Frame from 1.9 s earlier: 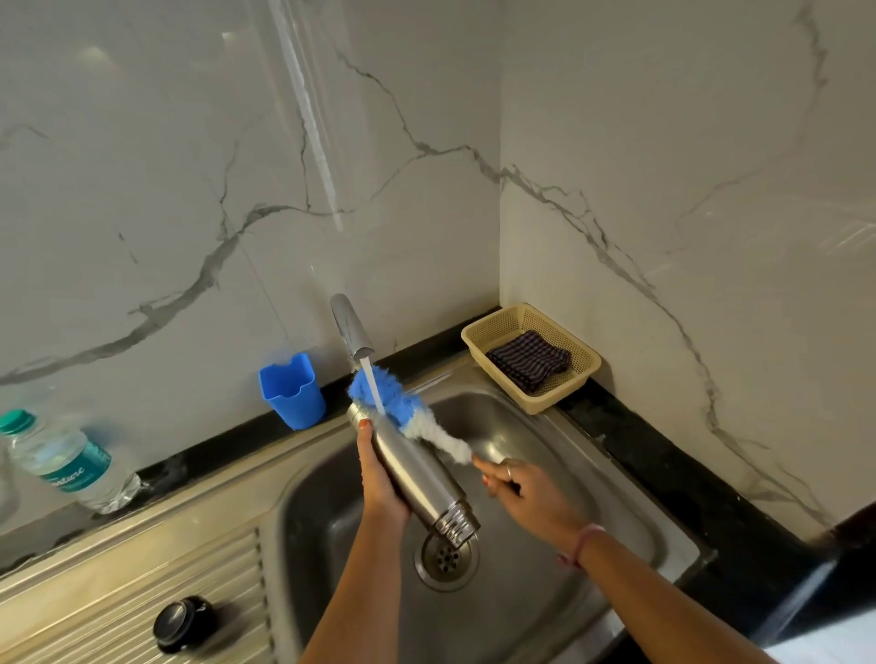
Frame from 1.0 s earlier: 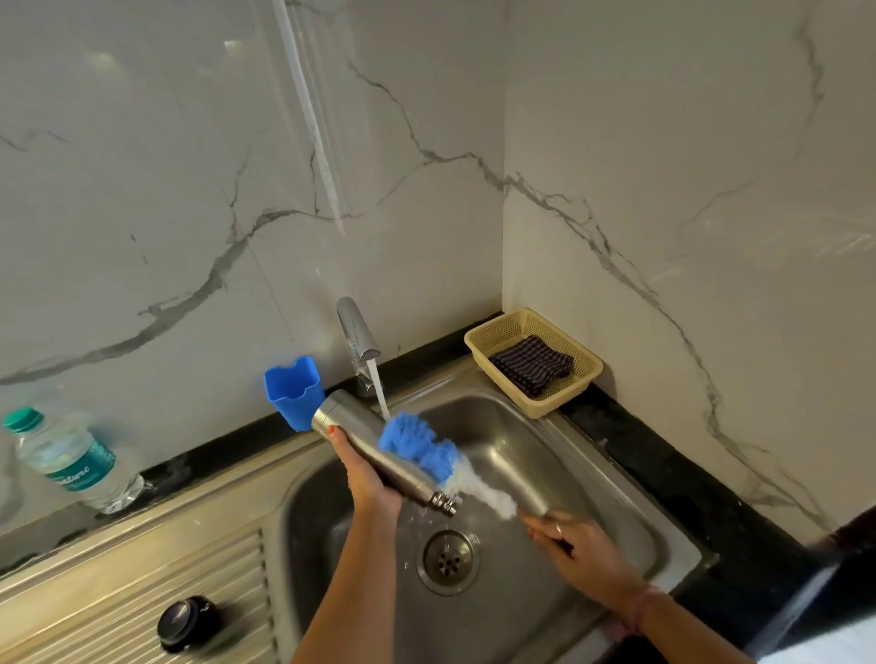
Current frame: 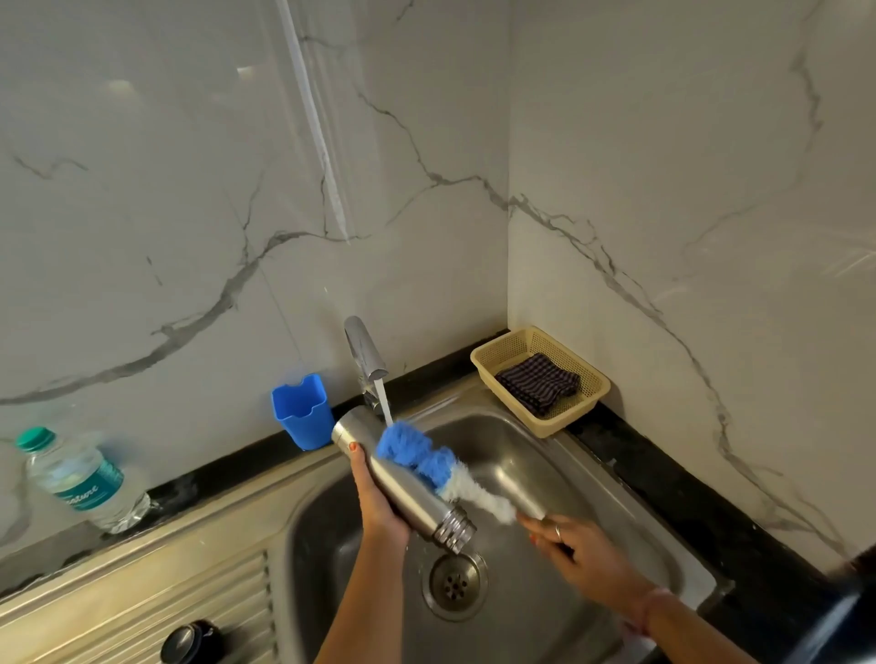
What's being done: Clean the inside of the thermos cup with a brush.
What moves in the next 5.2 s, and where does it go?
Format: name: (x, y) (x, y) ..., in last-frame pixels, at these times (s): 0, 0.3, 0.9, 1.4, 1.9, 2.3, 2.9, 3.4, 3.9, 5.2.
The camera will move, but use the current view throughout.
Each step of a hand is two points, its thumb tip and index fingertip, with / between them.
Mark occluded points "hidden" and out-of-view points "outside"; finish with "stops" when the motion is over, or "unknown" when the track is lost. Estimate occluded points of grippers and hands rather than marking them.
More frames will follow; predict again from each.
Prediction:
steel thermos bottle: (402, 479) (421, 489) (413, 483) (409, 481) (402, 477) (416, 475) (389, 464) (402, 469) (410, 479) (404, 479)
blue and white bottle brush: (464, 486) (435, 443) (449, 470) (463, 481) (459, 478) (433, 446) (437, 464) (449, 455) (444, 454) (452, 482)
left hand: (367, 444)/(393, 448) (380, 449)/(407, 460) (382, 447)/(398, 459) (383, 442)/(398, 456) (373, 441)/(391, 453) (377, 442)/(394, 452) (360, 438)/(382, 441) (354, 444)/(377, 447) (361, 448)/(390, 449) (371, 440)/(403, 447)
right hand: (536, 538)/(518, 530) (501, 489)/(480, 462) (514, 529)/(495, 498) (528, 543)/(507, 513) (526, 538)/(506, 507) (496, 500)/(479, 468) (508, 499)/(486, 470) (516, 505)/(497, 474) (510, 509)/(493, 476) (521, 526)/(501, 502)

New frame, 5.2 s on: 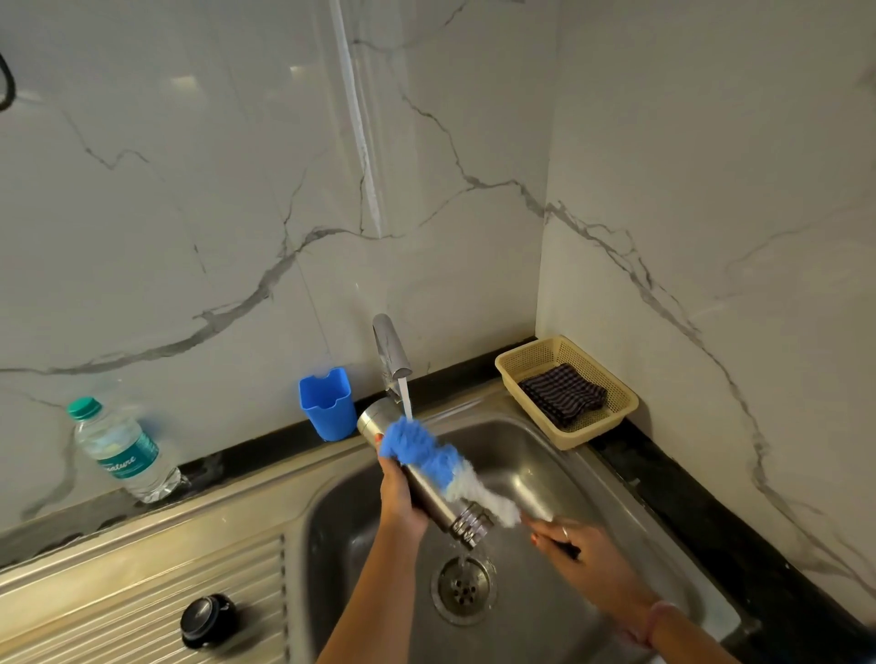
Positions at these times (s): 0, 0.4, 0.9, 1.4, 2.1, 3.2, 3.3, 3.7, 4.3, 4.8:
steel thermos bottle: (420, 478) (411, 462) (399, 460) (412, 459) (423, 464) (425, 489) (413, 486) (385, 488) (364, 490) (351, 491)
blue and white bottle brush: (468, 486) (477, 481) (493, 508) (504, 492) (478, 479) (460, 471) (465, 481) (524, 497) (502, 502) (477, 509)
left hand: (391, 436)/(421, 446) (382, 429)/(409, 437) (390, 427)/(410, 445) (385, 429)/(417, 438) (406, 435)/(433, 444) (430, 475)/(416, 473) (419, 476)/(400, 472) (384, 482)/(362, 489) (361, 479)/(343, 494) (352, 479)/(329, 497)
right hand: (535, 537)/(517, 511) (547, 540)/(529, 516) (568, 554)/(548, 528) (572, 544)/(553, 528) (554, 534)/(532, 508) (510, 532)/(497, 508) (518, 538)/(506, 510) (589, 554)/(580, 536) (551, 546)/(538, 501) (521, 555)/(506, 506)

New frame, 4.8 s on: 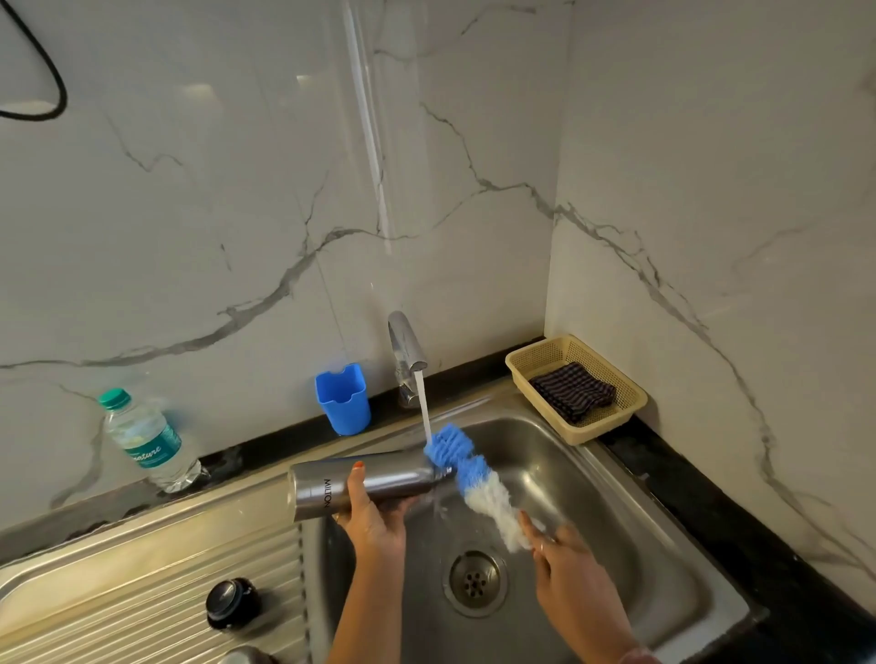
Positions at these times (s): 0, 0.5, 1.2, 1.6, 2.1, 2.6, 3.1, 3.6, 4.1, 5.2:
steel thermos bottle: (367, 482) (359, 470) (364, 467) (359, 465) (358, 459) (361, 460) (355, 461) (356, 457) (352, 459) (348, 453)
blue and white bottle brush: (490, 498) (488, 499) (480, 477) (476, 474) (473, 468) (469, 468) (461, 463) stops
left hand: (368, 469)/(346, 488) (360, 457)/(341, 478) (366, 454)/(345, 470) (363, 443)/(342, 462) (361, 446)/(341, 456) (359, 448)/(343, 464) (371, 446)/(347, 463) (371, 447)/(352, 454) (368, 445)/(354, 461) (374, 440)/(352, 448)
right hand: (534, 543)/(518, 496) (532, 554)/(521, 497) (521, 526)/(510, 477) (518, 522)/(506, 468) (515, 510)/(503, 461) (511, 512)/(495, 464) (503, 513)/(487, 464) (508, 508)/(494, 460) stops

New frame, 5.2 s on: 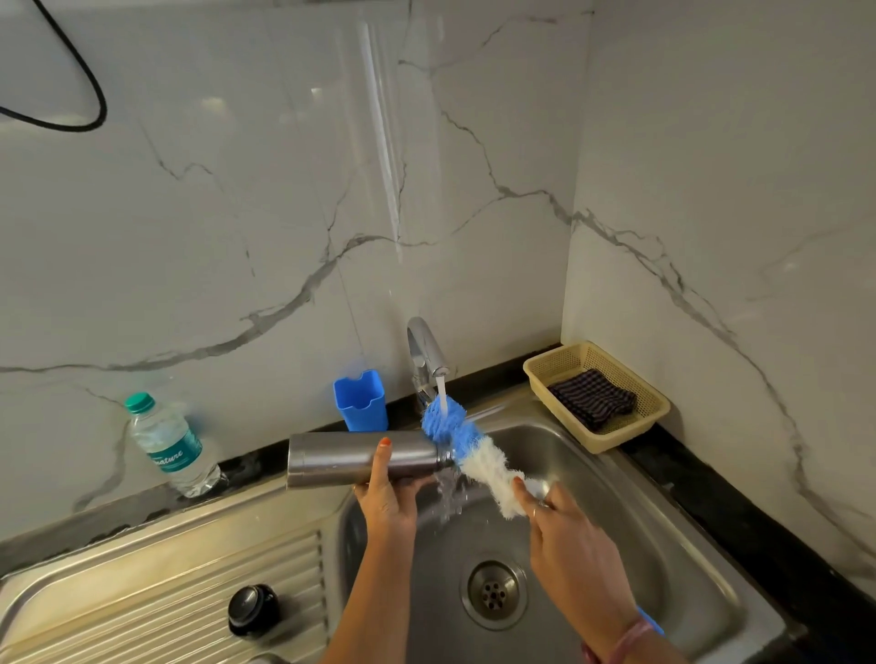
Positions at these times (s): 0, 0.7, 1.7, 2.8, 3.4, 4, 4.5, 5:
steel thermos bottle: (368, 459) (368, 459) (374, 470) (382, 466) (378, 462) (386, 459) stops
blue and white bottle brush: (487, 465) (493, 465) (505, 468) (515, 456) (508, 446) (499, 446) (510, 448) (511, 457)
left hand: (395, 446)/(372, 454) (389, 452)/(372, 453) (398, 460)/(381, 467) (408, 459)/(381, 458) (405, 452)/(381, 454) (408, 456)/(388, 446) (412, 463)/(394, 444) (415, 461)/(380, 448)
right hand: (534, 510)/(518, 460) (538, 503)/(523, 455) (549, 491)/(528, 463) (558, 468)/(531, 432) (552, 464)/(525, 424) (536, 463)/(512, 431) (553, 468)/(524, 432) (551, 473)/(525, 444)

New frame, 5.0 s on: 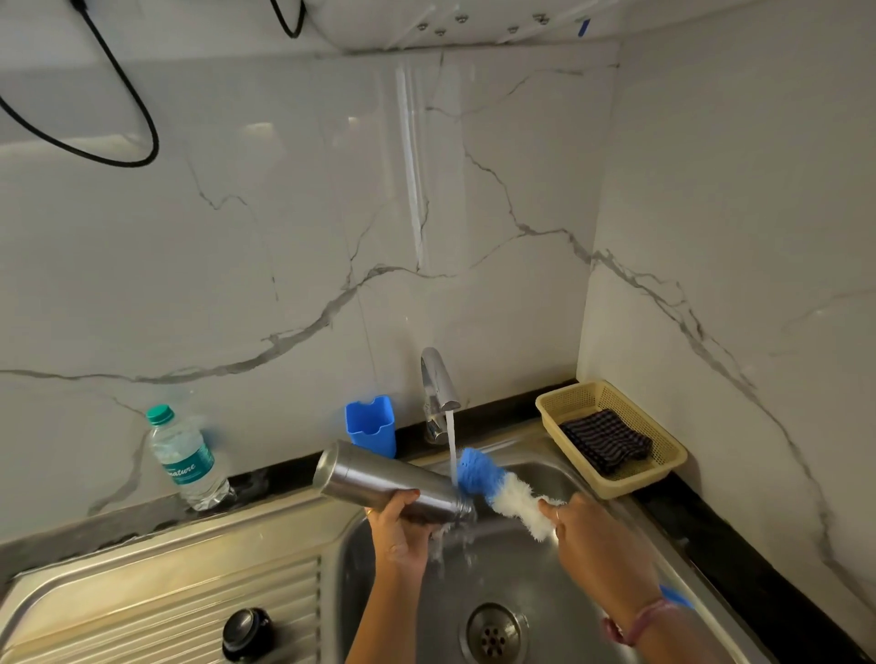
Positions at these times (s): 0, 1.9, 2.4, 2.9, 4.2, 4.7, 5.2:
steel thermos bottle: (393, 486) (469, 482) (473, 477) (465, 476) (458, 487) (447, 517) (378, 555)
blue and white bottle brush: (517, 498) (560, 527) (558, 529) (556, 531) (559, 530) (547, 550) (491, 587)
left hand: (420, 494)/(387, 477) (489, 514)/(434, 424) (488, 509)/(449, 429) (484, 505)/(425, 422) (485, 524)/(425, 439) (486, 542)/(426, 495) (428, 578)/(363, 526)
right hand: (557, 519)/(532, 486) (587, 588)/(594, 573) unknown

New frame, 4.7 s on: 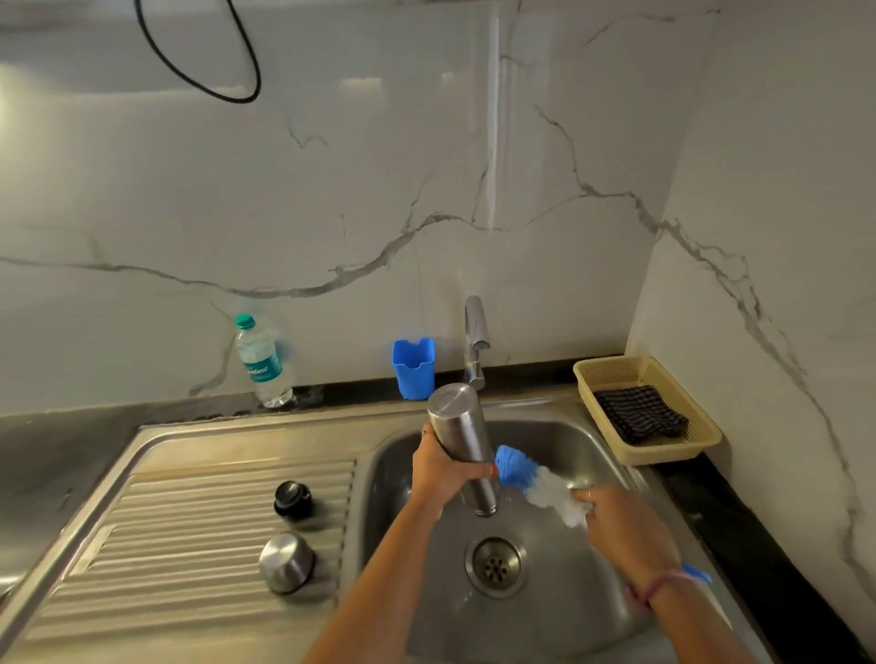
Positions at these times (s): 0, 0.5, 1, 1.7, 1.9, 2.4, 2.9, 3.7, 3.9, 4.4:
steel thermos bottle: (464, 445) (397, 455) (162, 424) (132, 495) (145, 496) (151, 490) (154, 484) stops
blue and white bottle brush: (550, 490) (491, 508) (423, 543) (392, 550) (394, 550) (401, 548) (404, 546) (407, 548) (408, 550) (409, 556)
left hand: (495, 471)/(449, 425) (435, 481)/(388, 432) (206, 446)/(153, 410) (164, 525)/(123, 472) (177, 525)/(137, 474) (185, 516)/(141, 471) (185, 510)/(144, 466) (193, 500)/(152, 460) (191, 503)/(151, 461) (184, 513)/(138, 463)
right hand: (583, 514)/(571, 486) (528, 525)/(514, 516) (440, 571)/(437, 550) (404, 573)/(412, 552) (404, 576)/(412, 553) (415, 573)/(424, 549) (420, 574)/(427, 548) (424, 579)/(428, 552) (423, 578)/(430, 553) (424, 585)/(431, 558)

